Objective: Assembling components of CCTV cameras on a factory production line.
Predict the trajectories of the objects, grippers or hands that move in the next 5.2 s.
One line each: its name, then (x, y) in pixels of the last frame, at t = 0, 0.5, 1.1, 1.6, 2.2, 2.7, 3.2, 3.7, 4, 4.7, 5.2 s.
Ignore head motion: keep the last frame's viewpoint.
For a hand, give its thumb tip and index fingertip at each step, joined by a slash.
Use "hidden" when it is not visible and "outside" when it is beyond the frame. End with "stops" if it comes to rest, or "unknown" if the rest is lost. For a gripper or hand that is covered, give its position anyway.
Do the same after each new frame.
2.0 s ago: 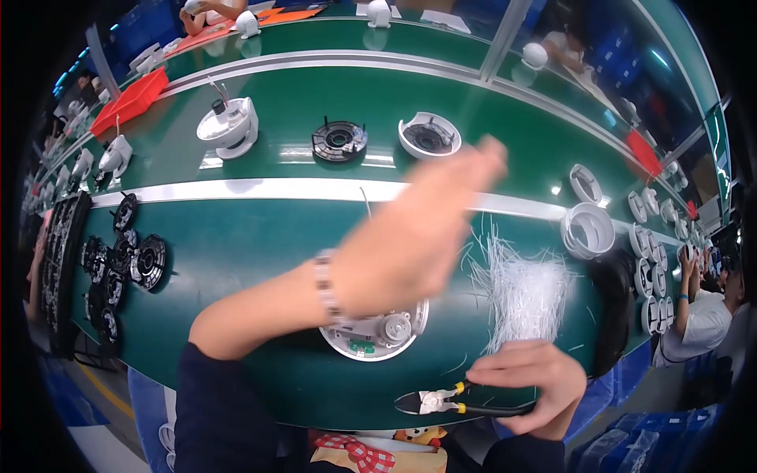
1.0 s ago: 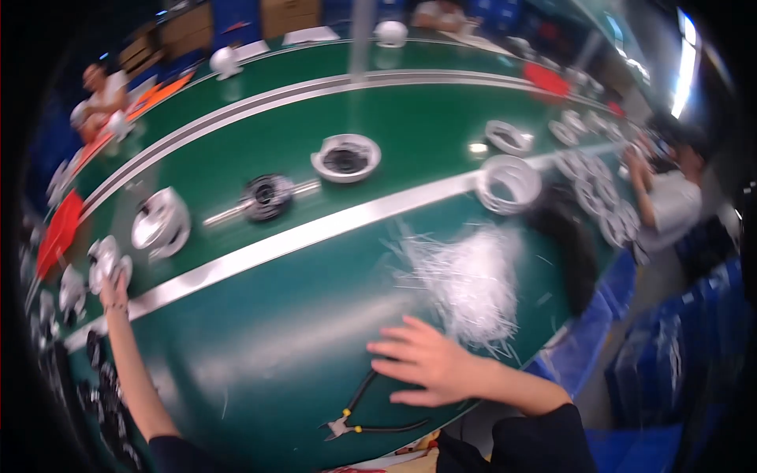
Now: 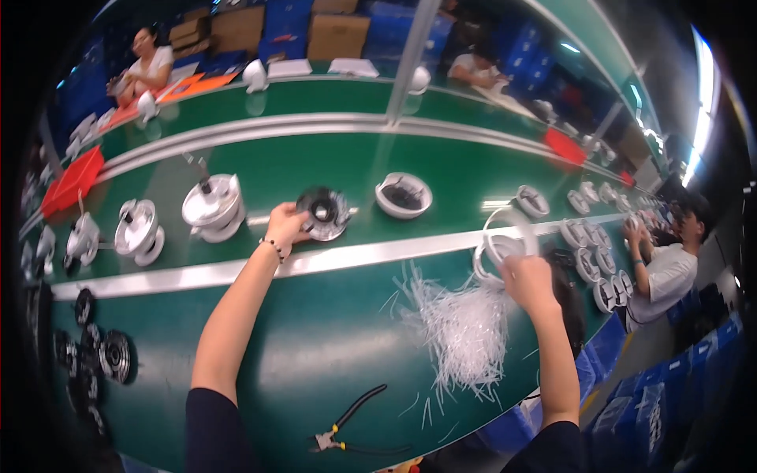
yellow and black cutting pliers: (338, 439) (338, 439) (338, 439) (338, 439) (338, 439) (338, 439) (338, 439) (338, 439) (338, 439) (287, 226) (290, 209)
black round camera module: (323, 214) (203, 310) (182, 332) (163, 352) (156, 347) (149, 349) (132, 342) (107, 287) (117, 243) (102, 248) (102, 248)
white plastic ring: (510, 239) (322, 343) (233, 310) (206, 316) (182, 340) (168, 344) (147, 340) (113, 282) (120, 241) (101, 247) (101, 247)
left hand: (306, 212)/(305, 209) (220, 317)/(208, 303) (219, 348)/(203, 302) (163, 313)/(209, 314) (153, 314)/(186, 312) (135, 312)/(171, 309) (117, 330)/(139, 316) (92, 274)/(107, 266) (104, 238)/(112, 233) (223, 192)/(228, 186) (229, 176)/(229, 174)
right hand: (500, 272)/(504, 274) (322, 383)/(311, 339) (218, 350)/(259, 266) (190, 363)/(219, 273) (175, 388)/(177, 299) (162, 387)/(157, 300) (145, 380)/(132, 303) (197, 470)/(165, 403) (233, 471)/(204, 421) (207, 253)/(224, 227) (216, 224)/(235, 215)

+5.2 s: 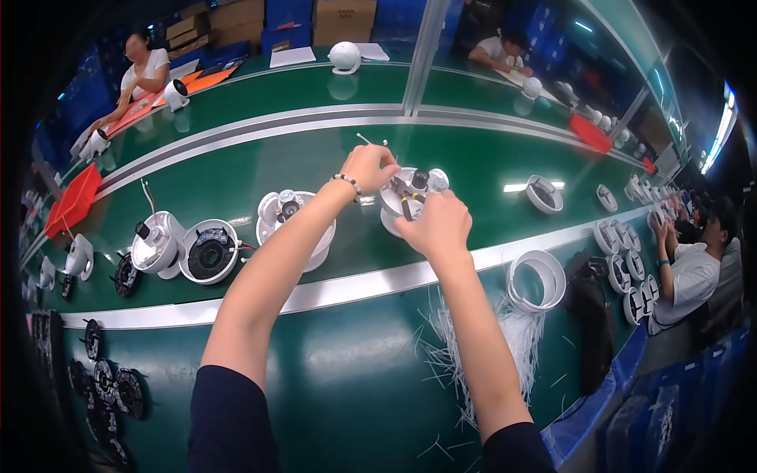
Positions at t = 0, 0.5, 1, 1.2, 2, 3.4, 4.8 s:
yellow and black cutting pliers: (406, 203) (433, 204) (452, 329) (307, 284) (176, 210) (154, 462) (173, 472)
black round camera module: (125, 273) (125, 273) (125, 273) (125, 273) (125, 273) (125, 273) (158, 277)
white plastic ring: (536, 280) (536, 280) (536, 280) (536, 280) (536, 280) (536, 280) (548, 227)
left hand: (395, 169)/(391, 167) (397, 144)/(395, 146) (234, 314)/(239, 295) (138, 233)/(142, 216) (155, 217)/(156, 212) (162, 305)/(157, 275) (172, 255)/(173, 248)
right hand: (407, 220)/(430, 211) (433, 231)/(447, 214) (432, 390)/(441, 317) (310, 345)/(292, 272) (186, 226)/(185, 189) outside/(146, 432) (455, 337)/(457, 333)

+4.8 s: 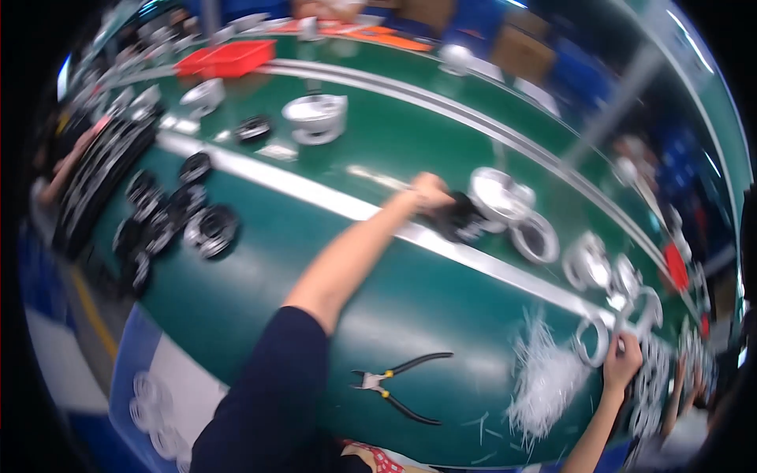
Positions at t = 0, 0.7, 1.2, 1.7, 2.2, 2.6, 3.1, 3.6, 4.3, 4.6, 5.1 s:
black round camera module: (457, 216) (363, 254) (350, 253) (334, 274) (327, 271) (329, 274) (327, 272) (425, 240) (476, 196) stops
white plastic ring: (639, 315) (422, 285) (361, 247) (346, 266) (326, 269) (327, 271) (326, 268) (424, 236) (477, 195) stops
black round camera module: (252, 129) (252, 129) (252, 129) (252, 129) (252, 129) (252, 129) (252, 129) (252, 129) (252, 129) (327, 150) (331, 174)
white plastic ring: (590, 341) (590, 341) (590, 341) (590, 341) (590, 341) (590, 341) (590, 341) (590, 341) (566, 325) (541, 276) (409, 261)
white camera base with wires: (315, 118) (315, 118) (315, 118) (315, 118) (315, 118) (315, 118) (315, 118) (315, 118) (420, 145) stops
left hand: (447, 201)/(438, 192) (338, 263)/(331, 249) (303, 244)/(338, 232) (327, 227)/(360, 239) (302, 231)/(347, 233) (300, 235)/(345, 239) (299, 228)/(347, 234) (403, 214)/(427, 215) (429, 161)/(430, 163) (324, 134)/(315, 117) (319, 175)/(316, 164)
right hand: (611, 334)/(614, 332) (415, 323)/(432, 249) (341, 288)/(399, 215) (344, 310)/(350, 215) (314, 308)/(348, 223) (315, 310)/(345, 229) (312, 307)/(355, 221) (390, 256)/(462, 214) (557, 352)/(560, 349) (520, 312)/(525, 310) (396, 301)/(420, 227)

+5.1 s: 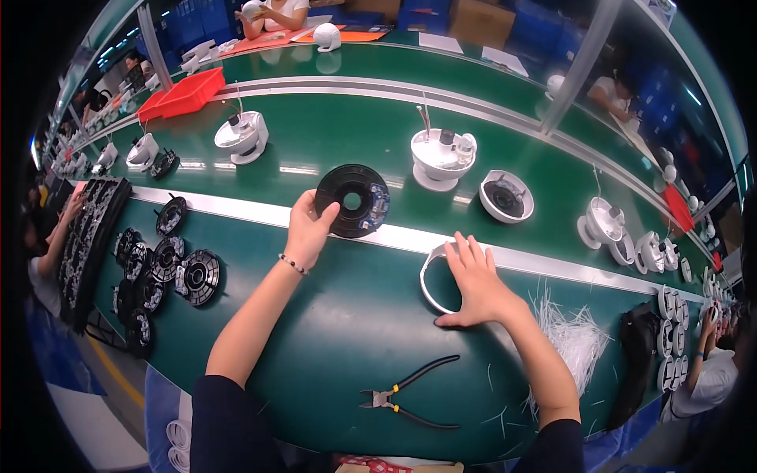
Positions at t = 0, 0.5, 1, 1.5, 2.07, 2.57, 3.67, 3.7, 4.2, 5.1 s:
yellow and black cutting pliers: (395, 399) (395, 399) (395, 399) (395, 399) (395, 399) (395, 399) (324, 371) (332, 372) outside (399, 328)
black round camera module: (351, 201) (357, 236) (321, 246) (302, 241) (284, 242) (262, 237) (278, 160) stops
white plastic ring: (451, 279) (376, 232) (338, 245) (315, 236) (289, 240) (266, 233) (278, 160) stops
white camera base with wires: (442, 156) (442, 156) (442, 156) (442, 156) (442, 156) (442, 156) (442, 156) (442, 156) (383, 216) (246, 312)
left hand: (339, 205)/(334, 193) (351, 260)/(366, 232) (302, 221)/(340, 220) (282, 217)/(321, 215) (261, 211)/(307, 214) (240, 212)/(282, 213) (386, 146)/(378, 129) (412, 148)/(396, 136) (348, 203)/(372, 199) (230, 289)/(233, 276)
right hand: (442, 319)/(453, 240) (344, 269)/(414, 204) (313, 282)/(379, 208) (293, 266)/(355, 200) (274, 281)/(321, 203) (244, 270)/(300, 201) (306, 401)/(318, 359) (309, 402)/(326, 364) outside/(312, 446) (281, 316)/(274, 263)

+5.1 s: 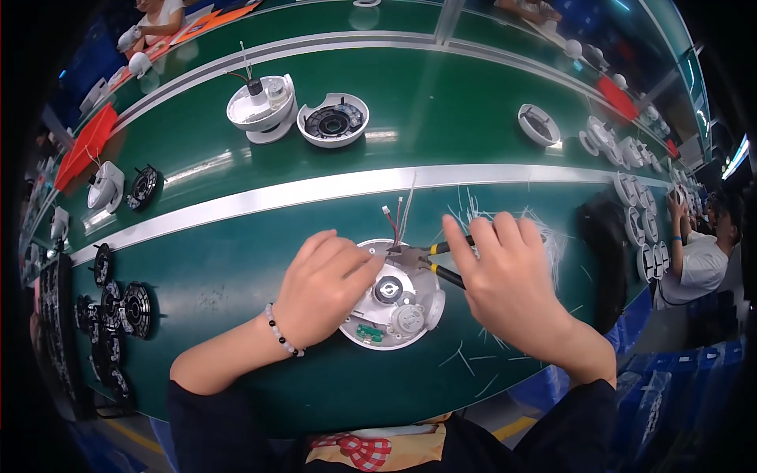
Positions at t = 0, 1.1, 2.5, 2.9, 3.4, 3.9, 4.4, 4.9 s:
yellow and black cutting pliers: (432, 259) (505, 361) (364, 333) (381, 308) (260, 287) (239, 285) (227, 288) (199, 283)
white camera base with wires: (388, 296) (174, 146) stops
white camera base with wires: (263, 108) (263, 108) (259, 108) (204, 267) (182, 313) (169, 311) (161, 311) (151, 310)
left hand: (366, 281)/(378, 263) (330, 252)/(350, 241) (276, 112)/(268, 112) (210, 274)/(228, 233) (189, 298)/(186, 280) (174, 296)/(173, 288) (162, 290)/(160, 285) (148, 288)/(145, 286)
right hand: (481, 269)/(459, 223) (489, 373)/(491, 319) (351, 359)/(324, 308) (360, 343)/(333, 283) (261, 308)/(248, 272) (231, 306)/(226, 288) (216, 312)/(212, 296) (189, 304)/(184, 291)

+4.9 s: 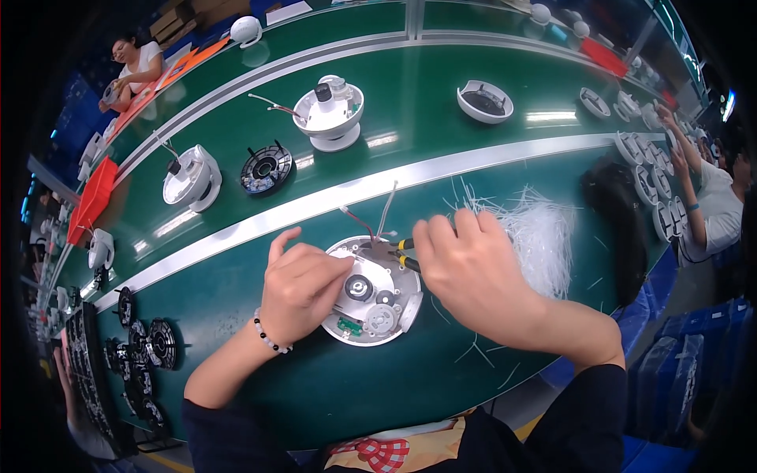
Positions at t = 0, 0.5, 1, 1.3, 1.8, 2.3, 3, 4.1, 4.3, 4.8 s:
yellow and black cutting pliers: (401, 253) (407, 413) (379, 382) (363, 361) (357, 359) (339, 364) (313, 377) (232, 296) (233, 296) (298, 375)
white camera base with wires: (368, 291) (329, 327) (364, 274) (402, 120) (380, 125) stops
black round camera module: (266, 169) (266, 169) (266, 169) (266, 169) (275, 169) (164, 298) (154, 307) stops
white camera base with wires: (192, 177) (192, 177) (192, 177) (192, 177) (192, 177) (192, 177) (210, 191) (209, 332) (204, 331) hidden
left hand: (341, 271)/(347, 265) (376, 250)/(436, 206) (338, 246)/(352, 240) (394, 121)/(394, 121) (287, 195)/(282, 174) (175, 312)/(163, 305) (200, 205)/(208, 193) (207, 315)/(199, 312) (201, 313)/(196, 311) (133, 402)/(122, 400)
right hand: (451, 256)/(450, 242) (460, 414)/(419, 372) (410, 382)/(378, 356) (393, 363)/(361, 339) (380, 362)/(353, 338) (362, 368)/(334, 344) (333, 383)/(300, 353) (262, 297)/(229, 270) (262, 296)/(240, 278) (290, 374)/(285, 342)

